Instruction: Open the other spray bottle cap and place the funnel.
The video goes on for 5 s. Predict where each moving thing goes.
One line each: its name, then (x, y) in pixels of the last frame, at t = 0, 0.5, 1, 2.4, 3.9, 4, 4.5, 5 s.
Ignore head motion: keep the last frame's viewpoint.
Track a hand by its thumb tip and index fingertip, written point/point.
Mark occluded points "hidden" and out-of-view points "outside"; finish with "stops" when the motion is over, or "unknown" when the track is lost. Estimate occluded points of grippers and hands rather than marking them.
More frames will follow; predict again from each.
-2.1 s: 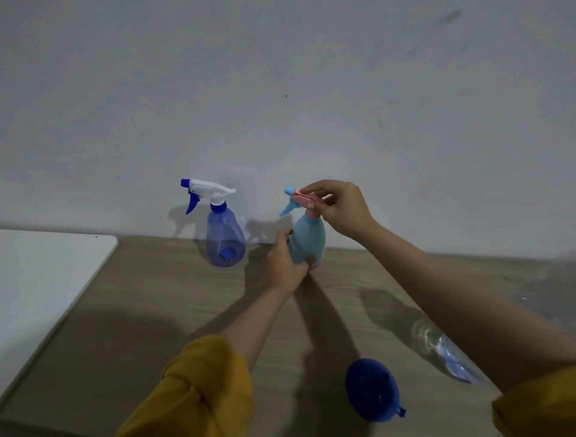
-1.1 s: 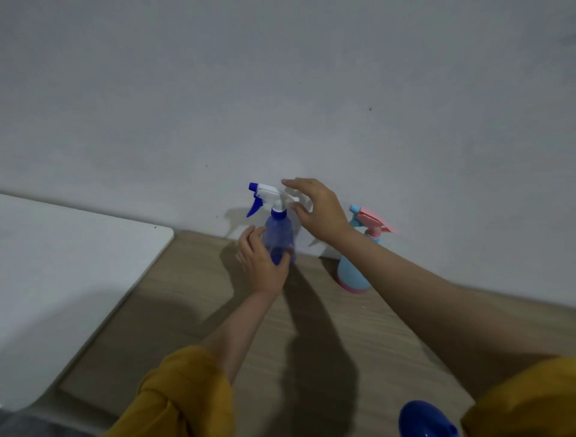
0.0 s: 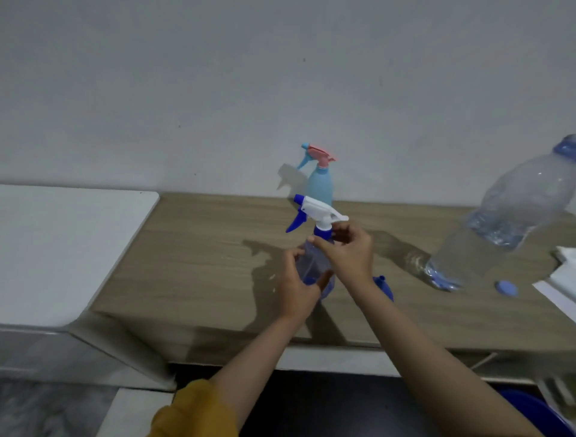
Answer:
white and blue trigger spray head: (317, 212) (317, 220) (317, 227) (320, 226) (392, 248) (387, 253) (374, 256) (374, 256)
blue plastic funnel: (383, 288) (383, 288) (383, 288) (383, 288) (383, 288) (383, 288) (383, 288) (365, 271)
left hand: (332, 277)/(310, 254) (315, 268)/(317, 256) (327, 281)/(305, 253) stops
right hand: (307, 238)/(324, 229) (313, 239)/(326, 230) (315, 243)/(326, 230) (318, 249)/(328, 216) (403, 263)/(404, 251) (397, 266)/(401, 254) (365, 268)/(364, 246) (361, 285)/(356, 252)

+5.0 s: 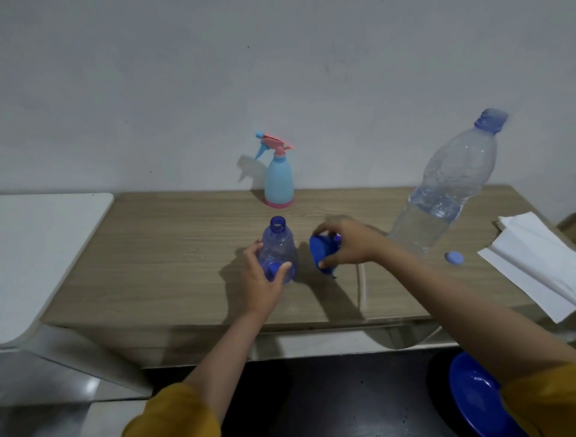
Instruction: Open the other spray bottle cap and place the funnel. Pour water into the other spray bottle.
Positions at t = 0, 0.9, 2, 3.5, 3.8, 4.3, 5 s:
translucent purple spray bottle body: (277, 250) (279, 251) (276, 257) (304, 257) (303, 257) (296, 264) (295, 270)
blue plastic funnel: (323, 252) (281, 196) (276, 209) (282, 208) (285, 207) stops
large clear plastic water bottle: (442, 191) (442, 191) (442, 191) (434, 205) (419, 224) (422, 236) (429, 240)
left hand: (288, 265)/(264, 245) (288, 264)/(264, 244) (297, 276)/(257, 256) (309, 213)/(253, 200) (312, 217)/(258, 199) (312, 221)/(262, 200) (313, 226)/(262, 200)
right hand: (319, 266)/(314, 235) (282, 216)/(295, 183) (297, 230)/(322, 189) (416, 182)/(455, 119) (376, 205)/(379, 124) (344, 225)/(309, 159) (339, 237)/(297, 179)

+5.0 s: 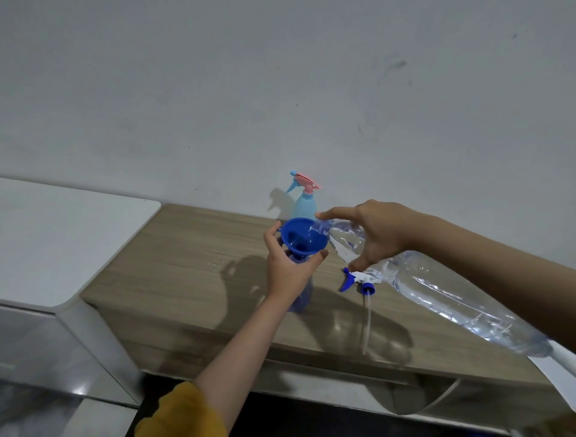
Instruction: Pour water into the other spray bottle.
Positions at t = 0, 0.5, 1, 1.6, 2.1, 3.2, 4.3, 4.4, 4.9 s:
translucent purple spray bottle body: (303, 290) (302, 290) (303, 288) (304, 288) (308, 287) (303, 281) (297, 276) stops
blue plastic funnel: (303, 237) (302, 237) (303, 236) (304, 236) (300, 235) (294, 234) (336, 301) (331, 307) (329, 313)
large clear plastic water bottle: (430, 286) (433, 293) (418, 281) (447, 253) stops
left hand: (326, 254)/(286, 224) (324, 253)/(287, 222) (325, 250)/(285, 223) (325, 252)/(282, 220) (321, 251)/(274, 216) (310, 274)/(292, 262) (308, 276)/(287, 258) stops
right hand: (346, 266)/(318, 211) (348, 271)/(322, 213) (369, 248)/(371, 177) (431, 224)/(484, 175) (436, 232)/(490, 190) (286, 253)/(275, 204) (324, 306)/(344, 292) (318, 314)/(340, 298) (360, 283)/(365, 273)

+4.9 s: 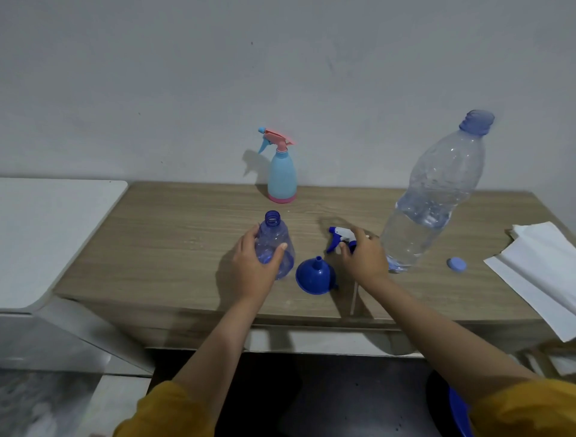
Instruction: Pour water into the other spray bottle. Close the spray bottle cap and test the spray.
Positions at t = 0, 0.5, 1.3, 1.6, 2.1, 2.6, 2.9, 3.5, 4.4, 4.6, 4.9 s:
white and blue trigger spray head: (344, 236) (342, 220) (306, 112) (291, 90) (282, 91) (266, 130) (257, 194) (267, 206) (274, 195) (271, 199) (270, 204)
right hand: (345, 243)/(350, 231) (347, 233)/(346, 227) (301, 138)/(322, 105) (282, 120)/(305, 89) (274, 120)/(300, 90) (265, 155)/(281, 125) (257, 214)/(268, 186) (263, 220)/(278, 198) (262, 213)/(292, 191) (263, 213)/(290, 187) (263, 218)/(286, 196)

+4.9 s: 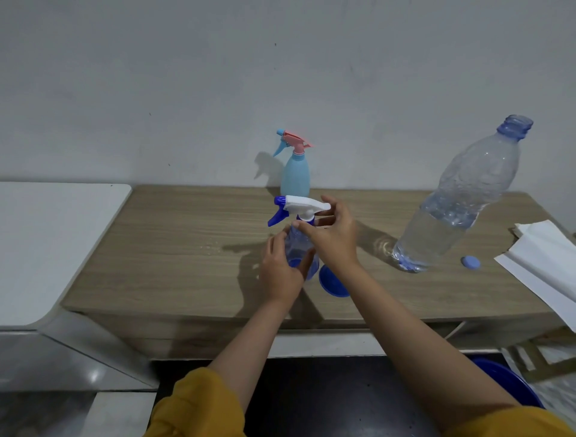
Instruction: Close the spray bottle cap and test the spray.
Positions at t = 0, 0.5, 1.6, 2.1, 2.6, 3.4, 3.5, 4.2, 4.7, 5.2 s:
translucent purple spray bottle body: (300, 249) (300, 249) (299, 246) (298, 249) (298, 248) (297, 251) (298, 251) (301, 288) (298, 315) (298, 316)
white and blue trigger spray head: (300, 206) (305, 197) (315, 200) (316, 202) (317, 201) (319, 203) (321, 201) (272, 205) (242, 251) (239, 255)
left hand: (311, 252)/(291, 233) (312, 253)/(292, 232) (311, 253)/(290, 231) (310, 252)/(291, 230) (312, 253)/(291, 232) (306, 256)/(294, 237) (310, 272)/(294, 245) (237, 285)/(210, 265) (198, 290)/(158, 272) (203, 291)/(165, 273)
right hand: (295, 221)/(318, 198) (299, 225)/(309, 214) (301, 220)/(309, 212) (298, 224)/(313, 218) (298, 224)/(313, 215) (292, 226)/(344, 214) (287, 225)/(344, 208) (256, 224)/(262, 225) (229, 267)/(244, 276) (228, 271)/(245, 278)

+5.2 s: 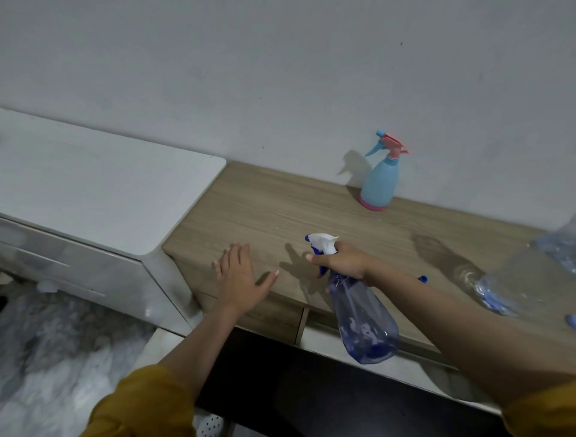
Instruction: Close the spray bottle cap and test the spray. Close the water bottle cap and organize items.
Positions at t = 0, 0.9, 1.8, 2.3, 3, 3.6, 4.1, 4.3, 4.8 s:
translucent purple spray bottle body: (361, 319) (350, 279) (333, 169) (326, 169) stops
white and blue trigger spray head: (322, 243) (337, 197) (336, 114) (324, 121) stops
large clear plastic water bottle: (540, 266) (540, 266) (540, 266) (540, 266) (540, 266) (540, 266) (558, 237) (554, 236) (553, 239)
small light blue bottle cap: (572, 320) (572, 320) (572, 320) (572, 320) (572, 320) (572, 320) outside outside outside
left hand: (277, 268)/(245, 243) (323, 262)/(305, 227) (333, 183)/(325, 157) (326, 181)/(316, 158) (357, 214)/(336, 188) (527, 293)/(512, 247) outside outside outside
right hand: (305, 256)/(319, 267) (318, 204)/(335, 188) (342, 124)/(347, 114) (331, 128)/(332, 117) (366, 186)/(367, 172) (537, 339)/(535, 325) outside/(561, 314) outside/(570, 300) outside

